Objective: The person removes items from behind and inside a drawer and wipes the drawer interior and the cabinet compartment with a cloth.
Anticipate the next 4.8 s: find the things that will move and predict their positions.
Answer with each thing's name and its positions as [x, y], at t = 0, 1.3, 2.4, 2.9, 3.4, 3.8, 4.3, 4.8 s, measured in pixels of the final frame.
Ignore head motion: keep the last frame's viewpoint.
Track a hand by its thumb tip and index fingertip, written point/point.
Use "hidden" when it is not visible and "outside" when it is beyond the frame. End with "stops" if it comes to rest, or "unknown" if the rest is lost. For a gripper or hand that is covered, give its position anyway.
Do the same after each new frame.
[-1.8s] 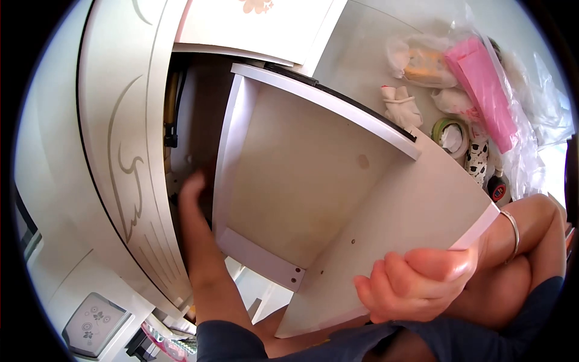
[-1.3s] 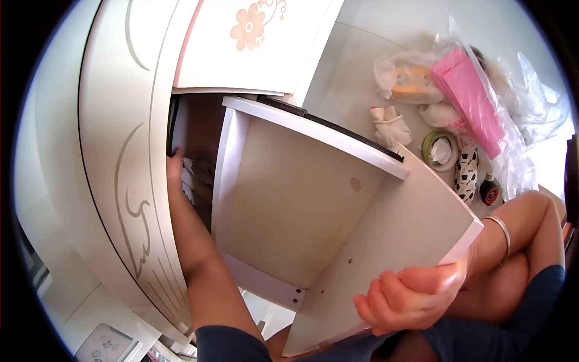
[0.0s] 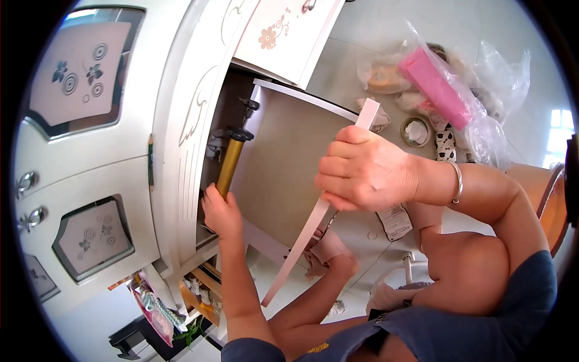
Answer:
light grey cleaning cloth: [215, 145] [215, 145] [201, 161] [206, 124] [239, 98] [208, 139] [230, 103] [216, 159]
gold and black air pump: [230, 163] [460, 149] [452, 150] stops
left hand: [225, 193]/[213, 185] [229, 184]/[228, 175] [201, 158]/[195, 163] [209, 109]/[201, 116] [238, 88]/[241, 91] [204, 138]/[195, 138] [225, 107]/[224, 107] [216, 154]/[213, 150]
right hand: [333, 190]/[329, 180] [453, 152]/[464, 143] [354, 173]/[339, 163] [349, 166]/[334, 164] [346, 169]/[334, 168] [351, 174]/[335, 171] [349, 174]/[333, 167] [350, 167]/[334, 164]

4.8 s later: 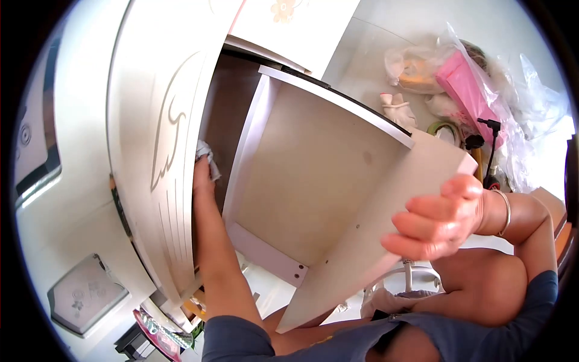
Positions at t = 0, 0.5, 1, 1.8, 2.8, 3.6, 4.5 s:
light grey cleaning cloth: [206, 158] [278, 282] hidden hidden hidden [206, 87] [219, 81]
left hand: [205, 154]/[201, 148] [235, 285]/[291, 262] unknown
right hand: [406, 228]/[393, 231] [461, 299]/[467, 290] unknown

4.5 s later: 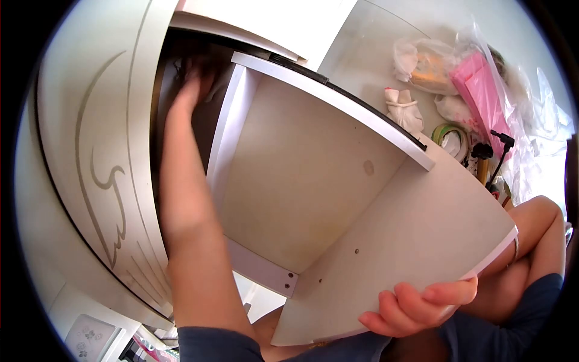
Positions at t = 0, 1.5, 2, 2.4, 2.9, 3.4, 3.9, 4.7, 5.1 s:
light grey cleaning cloth: [192, 71] [164, 147] [190, 90] [199, 83] [171, 94] hidden hidden hidden hidden
left hand: [209, 68]/[195, 56] [180, 139]/[168, 134] [163, 116]/[153, 112] [212, 98]/[198, 87] [185, 91]/[173, 93] unknown

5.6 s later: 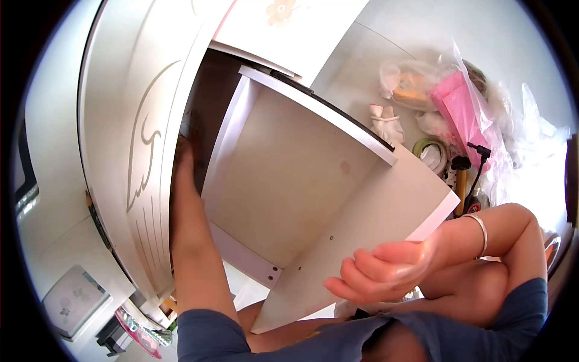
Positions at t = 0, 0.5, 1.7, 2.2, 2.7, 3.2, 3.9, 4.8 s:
light grey cleaning cloth: hidden hidden hidden [190, 110] [191, 126] hidden hidden [261, 361]
right hand: [360, 272]/[345, 271] [368, 264]/[364, 279] [356, 261]/[336, 266] [358, 274]/[337, 276] [361, 276]/[341, 273] [356, 268]/[337, 267] [362, 269]/[339, 275] outside/[304, 358]

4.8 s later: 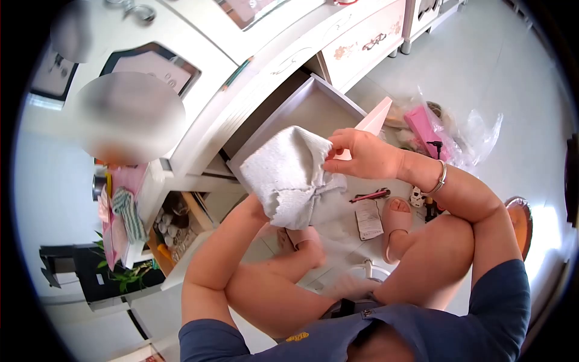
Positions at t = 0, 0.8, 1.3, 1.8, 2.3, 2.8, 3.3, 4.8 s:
light grey cleaning cloth: [289, 175] [343, 206] [375, 226] [367, 231] [327, 201] [327, 205] [325, 219] [260, 156]
left hand: [315, 168]/[320, 149] [316, 214]/[325, 214] [354, 251]/[354, 212] [362, 231]/[358, 228] [308, 190]/[329, 186] [318, 195]/[339, 196] [274, 186]/[297, 184] [246, 146]/[242, 139]
right hand: [327, 169]/[327, 161] [371, 162]/[362, 160] [365, 172]/[362, 166] [368, 173]/[362, 171] [348, 226]/[338, 199] [346, 222]/[347, 206] [353, 207]/[358, 205] [347, 141]/[351, 135]

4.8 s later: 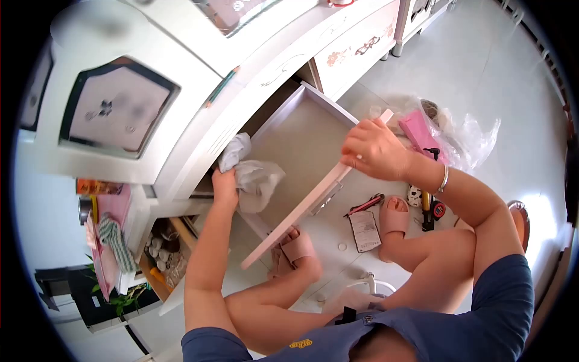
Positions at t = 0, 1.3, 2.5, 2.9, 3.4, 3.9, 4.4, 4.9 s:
light grey cleaning cloth: [250, 174] hidden [234, 120] [236, 122] [240, 110] [244, 100] [223, 125] [245, 100]
left hand: [234, 164]/[230, 156] [225, 123]/[220, 115] [264, 113]/[259, 99] [263, 126]/[263, 111] [234, 122]/[231, 111] [248, 102]/[241, 96] [220, 127]/[209, 135] [250, 100]/[242, 96]
right hand: [347, 161]/[351, 154] [359, 159]/[350, 153] [363, 159]/[351, 151] [364, 165]/[353, 159] [363, 165]/[353, 159] [363, 162]/[354, 155] [368, 167]/[356, 160] [370, 161]/[358, 153]

